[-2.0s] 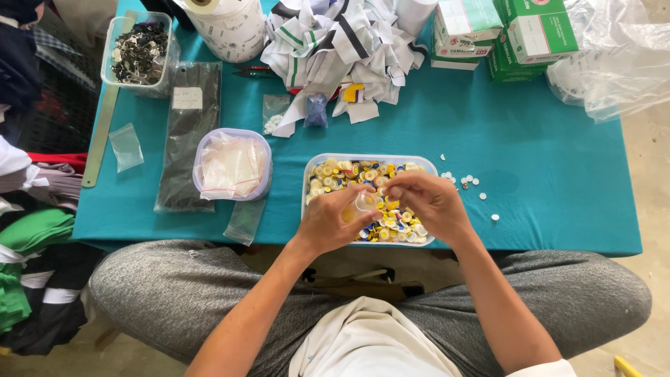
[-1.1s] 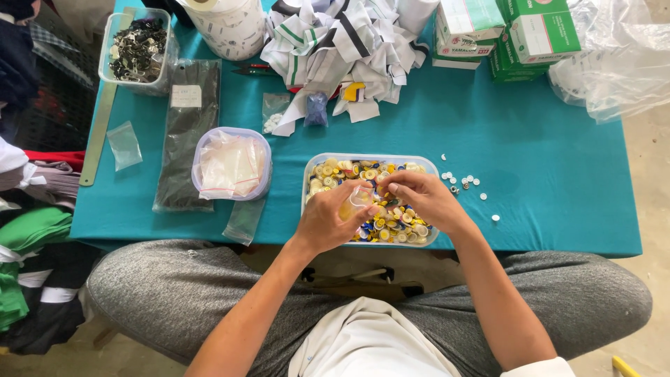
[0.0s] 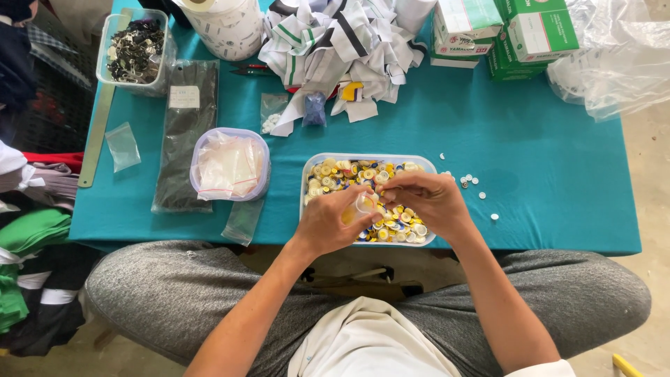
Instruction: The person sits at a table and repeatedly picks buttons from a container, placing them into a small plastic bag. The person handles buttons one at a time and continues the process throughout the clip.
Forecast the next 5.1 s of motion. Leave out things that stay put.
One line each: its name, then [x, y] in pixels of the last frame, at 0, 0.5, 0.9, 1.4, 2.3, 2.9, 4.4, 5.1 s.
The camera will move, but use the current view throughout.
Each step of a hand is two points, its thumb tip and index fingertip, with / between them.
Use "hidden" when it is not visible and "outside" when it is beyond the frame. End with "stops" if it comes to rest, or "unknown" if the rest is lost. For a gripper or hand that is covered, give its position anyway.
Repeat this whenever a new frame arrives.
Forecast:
small clear zip bag of yellow buttons: [359, 207] [361, 211] [360, 210] [361, 213] [330, 188] stops
left hand: [379, 214]/[372, 192] [379, 222]/[375, 197] [379, 223]/[375, 198] [381, 225]/[374, 201] [352, 182]/[343, 176] stops
right hand: [387, 197]/[382, 184] [391, 194]/[384, 186] [393, 192]/[389, 190] [376, 203]/[375, 193] [364, 203]/[357, 178] [368, 199]/[358, 191] [379, 219]/[372, 193] [385, 182]/[379, 181]

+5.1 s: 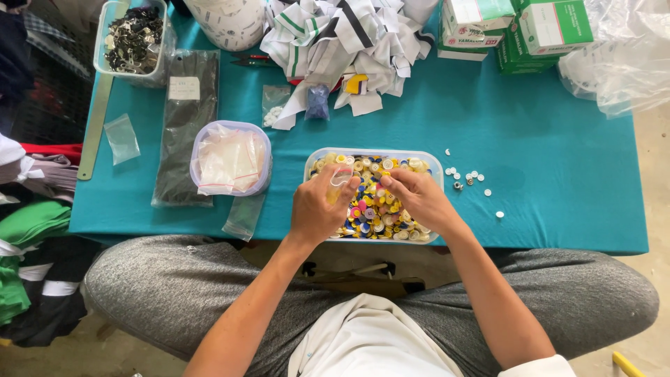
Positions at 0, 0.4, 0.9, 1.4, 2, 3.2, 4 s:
small clear zip bag of yellow buttons: [337, 183] [337, 184] [336, 185] [337, 185] [337, 186] [339, 187] [363, 203]
left hand: [360, 179]/[351, 172] [359, 179]/[351, 172] [358, 179]/[350, 172] [359, 180]/[351, 172] [359, 180]/[351, 172] [360, 182]/[352, 175] [380, 205]/[370, 199]
right hand: [390, 178]/[384, 176] [389, 186]/[382, 178] [392, 190]/[384, 162] [398, 184]/[382, 167] [395, 182]/[383, 168] [402, 186]/[385, 174] [383, 201]/[364, 189]

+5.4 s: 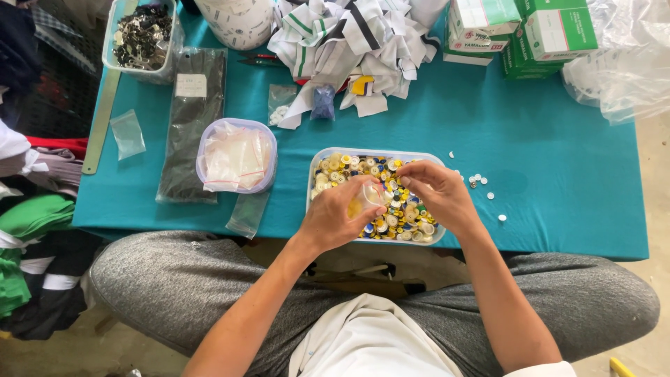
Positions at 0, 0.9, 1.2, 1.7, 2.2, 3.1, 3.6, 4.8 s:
small clear zip bag of yellow buttons: [364, 199] [362, 189] [363, 187] [354, 184] [354, 192] [362, 198] [361, 197] [366, 202]
left hand: [383, 209]/[379, 183] [384, 201]/[374, 178] [375, 202]/[364, 184] [375, 195]/[365, 173] [378, 199]/[371, 179] [383, 207]/[378, 187] stops
right hand: [403, 180]/[398, 170] [393, 196]/[378, 186] [398, 184]/[388, 176] [396, 187]/[391, 180] [397, 188]/[396, 173] [401, 207]/[389, 199] [392, 197]/[380, 186] [393, 198]/[390, 186]

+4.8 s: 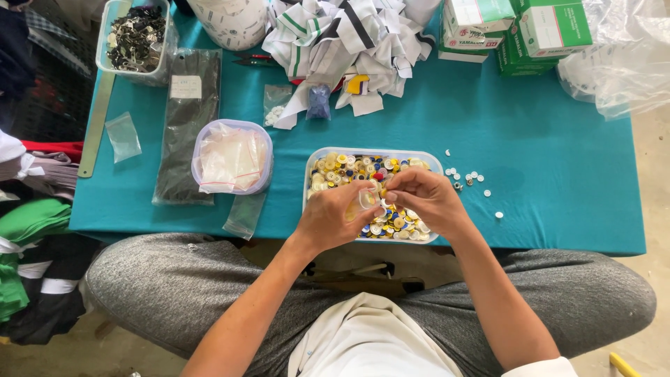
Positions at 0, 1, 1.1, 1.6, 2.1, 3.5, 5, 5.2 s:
small clear zip bag of yellow buttons: [362, 202] [354, 194] [353, 194] [352, 195] [351, 195] [364, 197] [346, 183] [349, 187]
left hand: [381, 208]/[374, 190] [375, 194]/[372, 184] [374, 193]/[371, 184] [373, 192]/[371, 182] [375, 193]/[371, 185] [384, 206]/[377, 187] [372, 189]/[358, 172] [373, 196]/[361, 181]
right hand: [389, 197]/[386, 185] [391, 197]/[386, 197] [390, 194]/[385, 194] [376, 205]/[370, 196] [381, 208]/[377, 202] [396, 189]/[390, 177] [380, 204]/[378, 200] [391, 193]/[385, 188]

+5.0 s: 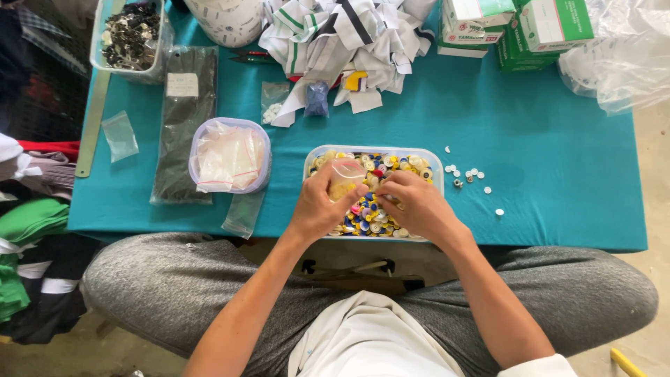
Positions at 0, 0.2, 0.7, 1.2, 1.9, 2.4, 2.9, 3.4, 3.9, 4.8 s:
small clear zip bag of yellow buttons: [345, 180] [349, 184] [362, 199] [350, 190] [352, 191] [351, 189] stops
left hand: [371, 186]/[358, 169] [373, 194]/[361, 178] [384, 209]/[373, 192] [371, 190]/[367, 186] stops
right hand: [380, 201]/[378, 197] [391, 190]/[385, 185] [387, 192]/[381, 188] [375, 206]/[375, 172] [383, 187]/[369, 171] [376, 228]/[379, 174] [375, 213]/[373, 173] [370, 197]/[368, 175] [381, 192]/[370, 170] [379, 204]/[367, 183]

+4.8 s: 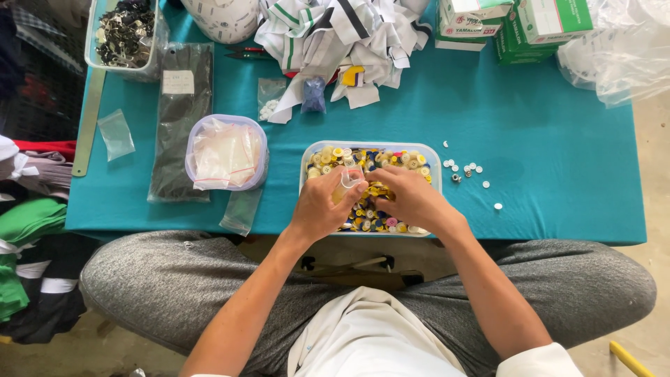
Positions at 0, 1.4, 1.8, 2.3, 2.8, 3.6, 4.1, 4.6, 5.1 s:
small clear zip bag of yellow buttons: [347, 182] [346, 184] [347, 184] [347, 185] [348, 186] [359, 196] [365, 183] [365, 178] [349, 174]
left hand: [368, 184]/[360, 185] [367, 184]/[359, 184] [368, 185]/[359, 184] [368, 186]/[360, 183] [369, 186]/[362, 184] [381, 205]/[375, 186] [364, 198]/[368, 179] [372, 199]/[366, 174] [364, 191]/[351, 174]
right hand: [378, 201]/[365, 180] [398, 183]/[389, 178] [394, 208]/[389, 199] [398, 193]/[385, 185] [396, 189]/[387, 180] [379, 196]/[372, 183] [397, 178]/[385, 165] [388, 203]/[383, 194] [399, 177]/[386, 166]

